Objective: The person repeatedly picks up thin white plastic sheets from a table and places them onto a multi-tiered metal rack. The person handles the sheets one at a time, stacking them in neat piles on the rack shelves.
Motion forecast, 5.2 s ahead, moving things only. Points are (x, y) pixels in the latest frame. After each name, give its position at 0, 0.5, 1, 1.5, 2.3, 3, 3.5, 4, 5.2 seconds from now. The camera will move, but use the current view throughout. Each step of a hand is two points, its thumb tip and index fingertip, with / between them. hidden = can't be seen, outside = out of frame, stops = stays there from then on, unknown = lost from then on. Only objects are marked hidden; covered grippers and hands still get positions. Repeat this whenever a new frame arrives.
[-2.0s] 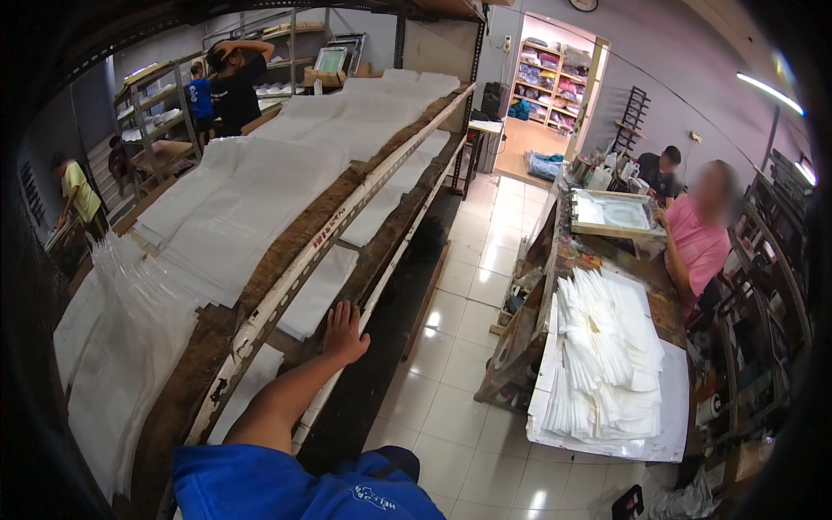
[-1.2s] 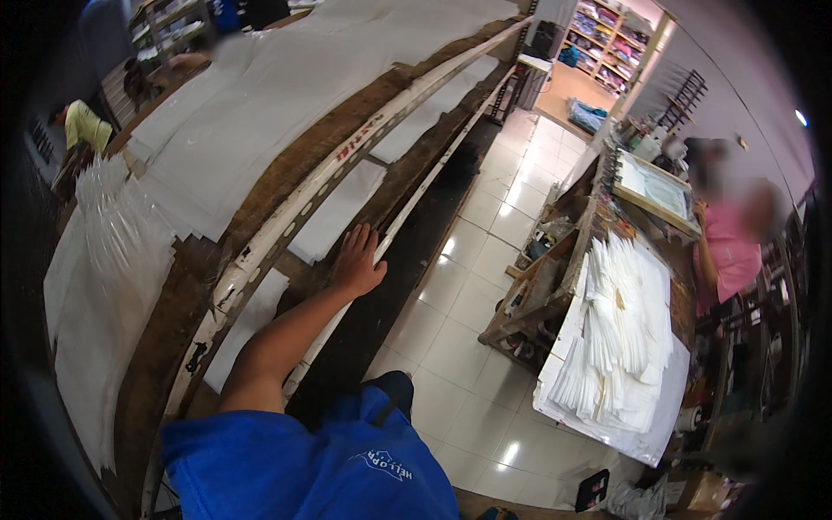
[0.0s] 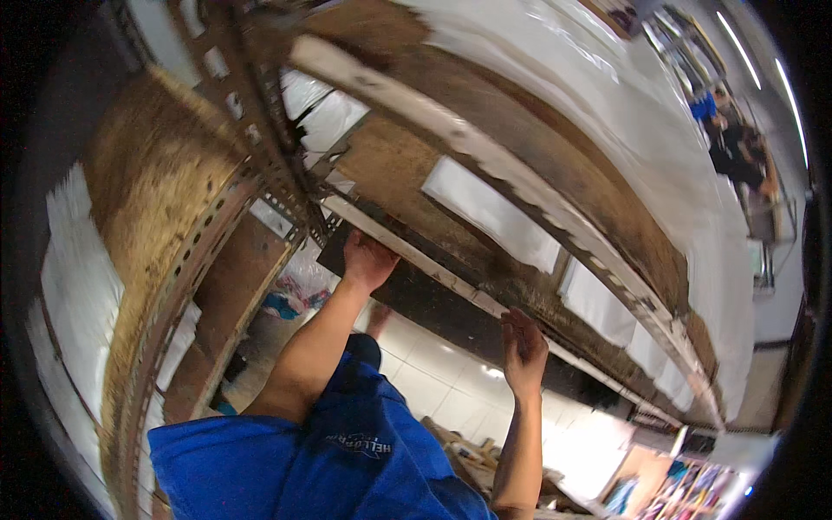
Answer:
brown plywood shelf board: (397, 175) (397, 175) (397, 175) (432, 160) (435, 164) (440, 166) (441, 166) (422, 163) (431, 161)
left hand: (361, 224)/(382, 217) (374, 207)/(386, 205) (379, 209)/(385, 212) (380, 206)/(379, 211) (383, 202)/(380, 208) (376, 202)/(376, 205) (377, 202)/(376, 205) (373, 202)/(373, 204) (369, 202)/(373, 205)
right hand: (510, 327)/(512, 312) (515, 169)/(513, 157) (502, 85)/(504, 81) (487, 69)/(497, 60) (475, 66)/(493, 71) (477, 65)/(487, 69) (477, 66)/(486, 69) (463, 64)/(481, 69) (484, 73)/(490, 70)

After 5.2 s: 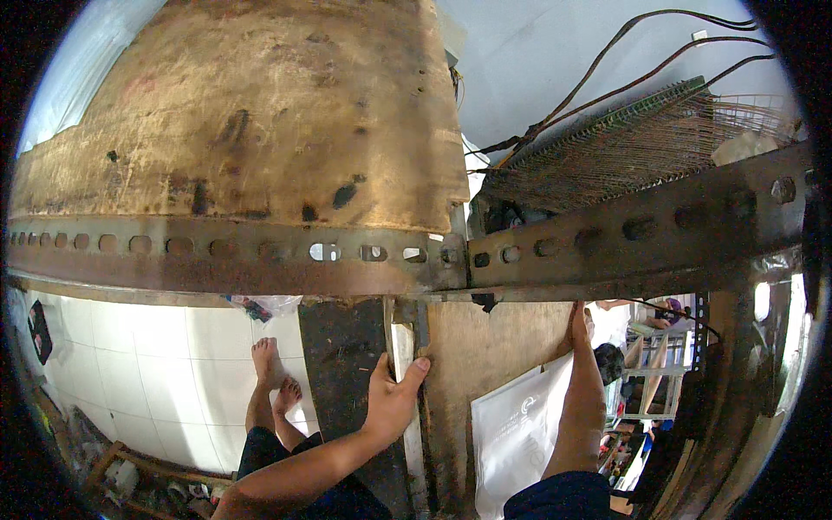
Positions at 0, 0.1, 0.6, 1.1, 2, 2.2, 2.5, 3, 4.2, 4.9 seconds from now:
brown plywood shelf board: (484, 348) (485, 348) (485, 348) (490, 349) (500, 346) (503, 343) (510, 354) (489, 357) (469, 372) (469, 369)
left hand: (424, 359)/(417, 354) (424, 358)/(417, 354) (421, 357)/(414, 353) (423, 359)/(413, 351) (419, 399)/(408, 387) (421, 407)/(413, 398) (423, 408)/(423, 400) (425, 407)/(420, 402) (438, 497)/(434, 492) (443, 489)/(438, 489)
right hand: (579, 309)/(583, 309) (578, 307)/(582, 308) (583, 298)/(583, 308) (582, 299)/(584, 310) (583, 309)/(583, 313) (589, 317)/(586, 321) (597, 339)/(594, 345) (592, 367)/(585, 370) (588, 367)/(589, 376) (587, 362)/(587, 374)

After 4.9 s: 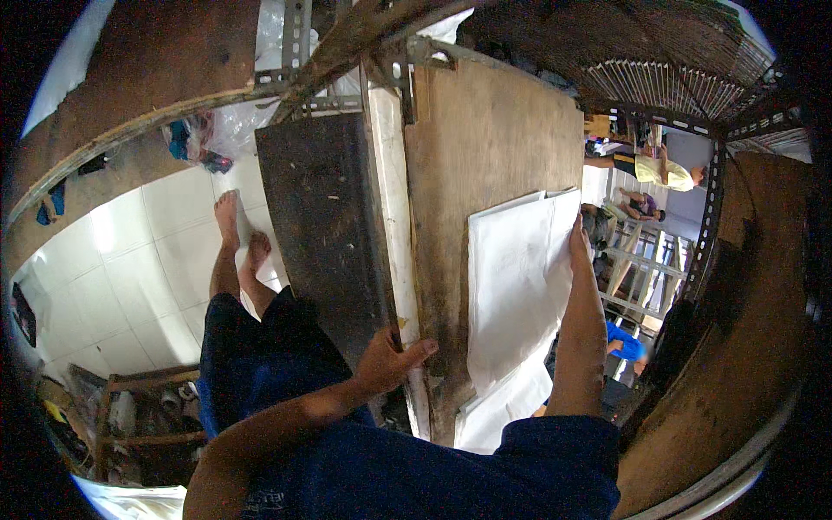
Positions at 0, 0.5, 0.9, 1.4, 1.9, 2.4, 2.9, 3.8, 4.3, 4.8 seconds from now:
left hand: (431, 343)/(424, 343) (429, 343)/(423, 342) (431, 344)/(417, 321) (433, 293)/(402, 265) (430, 290)/(407, 256) (403, 280)/(392, 245) (399, 247)/(400, 248) (401, 219)/(387, 223) (381, 265)/(366, 255) (336, 188)/(379, 173)
right hand: (579, 214)/(575, 229) (576, 219)/(579, 233) (567, 222)/(570, 224) (573, 216)/(572, 222) (584, 215)/(581, 217) (530, 289)/(543, 275) (429, 345)/(459, 328) (348, 401)/(357, 388) (335, 412)/(341, 401) (384, 385)/(414, 382)

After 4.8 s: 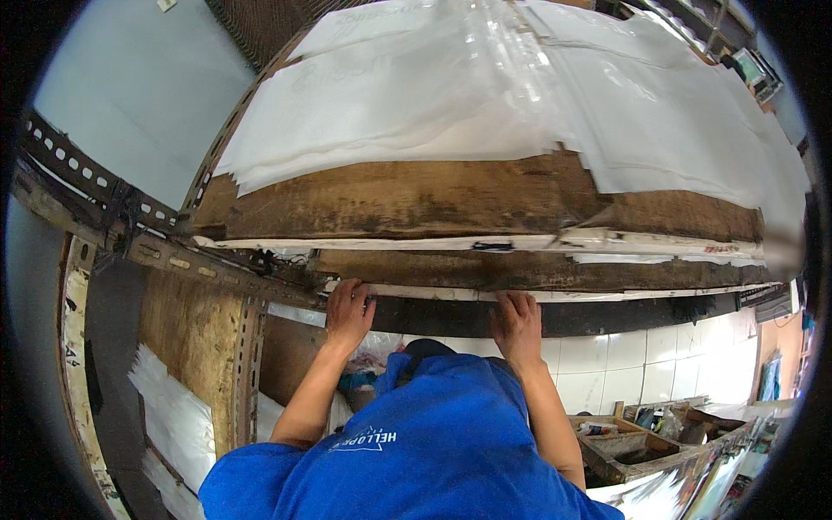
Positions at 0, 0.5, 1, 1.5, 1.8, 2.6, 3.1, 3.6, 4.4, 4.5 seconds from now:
brown plywood shelf board: (416, 266) (416, 266) (416, 266) (342, 197) (344, 201) (341, 200) (344, 198) (347, 195) (416, 240) (416, 240)
left hand: (372, 306)/(365, 286) (382, 298)/(375, 282) (382, 269)/(372, 261) (347, 168)/(324, 167) (347, 174)/(323, 176) (333, 165)/(318, 180) (333, 166)/(317, 176) (330, 169)/(317, 173) (612, 301)/(620, 288) (612, 301)/(618, 290)
right hand: (496, 315)/(501, 293) (485, 302)/(488, 288) (479, 301)/(486, 286) (474, 303)/(484, 288) (470, 304)/(483, 280) (472, 304)/(481, 282) (467, 301)/(479, 280) (470, 316)/(487, 297) (565, 415)/(575, 404) (566, 416)/(576, 405)

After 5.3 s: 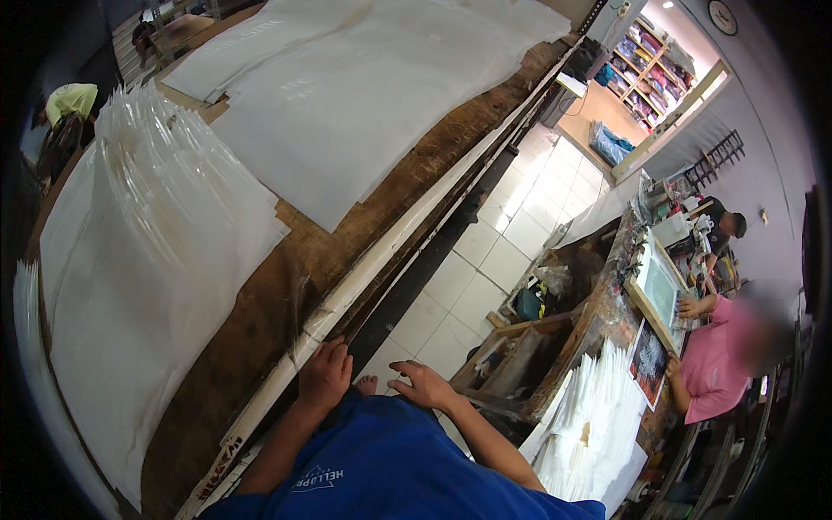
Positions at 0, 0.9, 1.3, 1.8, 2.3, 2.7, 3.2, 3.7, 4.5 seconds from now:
brown plywood shelf board: (174, 494) (174, 494) (178, 369) (161, 369) (163, 368) (163, 395) (165, 435) (174, 484) (174, 484)
left hand: (348, 359)/(344, 346) (231, 194)/(231, 189) (184, 178)/(182, 179) (187, 190)/(186, 190) (187, 195)/(187, 193) (191, 197)/(189, 194) (246, 216)/(242, 203) (430, 424)/(430, 413) (324, 466)/(319, 458)
right hand: (392, 384)/(395, 366) (389, 420)/(389, 409) (381, 424)/(386, 413) (338, 328)/(357, 315) (337, 327)/(355, 316) (337, 331)/(350, 323) (386, 384)/(384, 370) (414, 427)/(404, 418) (385, 461)/(382, 447)

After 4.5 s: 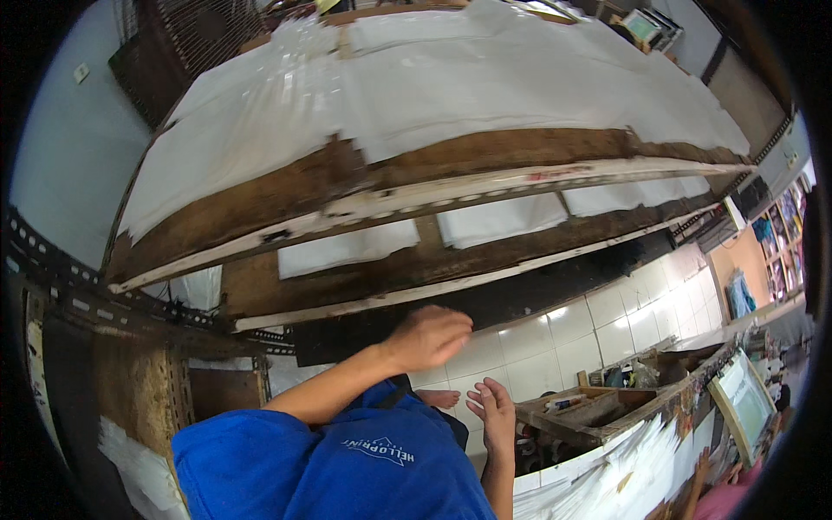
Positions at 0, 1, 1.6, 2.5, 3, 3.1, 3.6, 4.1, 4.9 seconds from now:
left hand: (460, 340)/(462, 331) (246, 269)/(230, 269) (248, 277)/(231, 272) (291, 310)/(274, 294) (291, 306)/(282, 290) (314, 315)/(310, 298) (455, 381)/(464, 372) (455, 363)/(452, 355) (588, 386)/(581, 388)
right hand: (484, 388)/(483, 380) (427, 411)/(430, 402) (421, 413)/(424, 405) (411, 420)/(418, 413) (407, 411)/(415, 403) (411, 408)/(419, 401) (472, 399)/(478, 391) (525, 430)/(529, 417) (572, 438)/(575, 429)

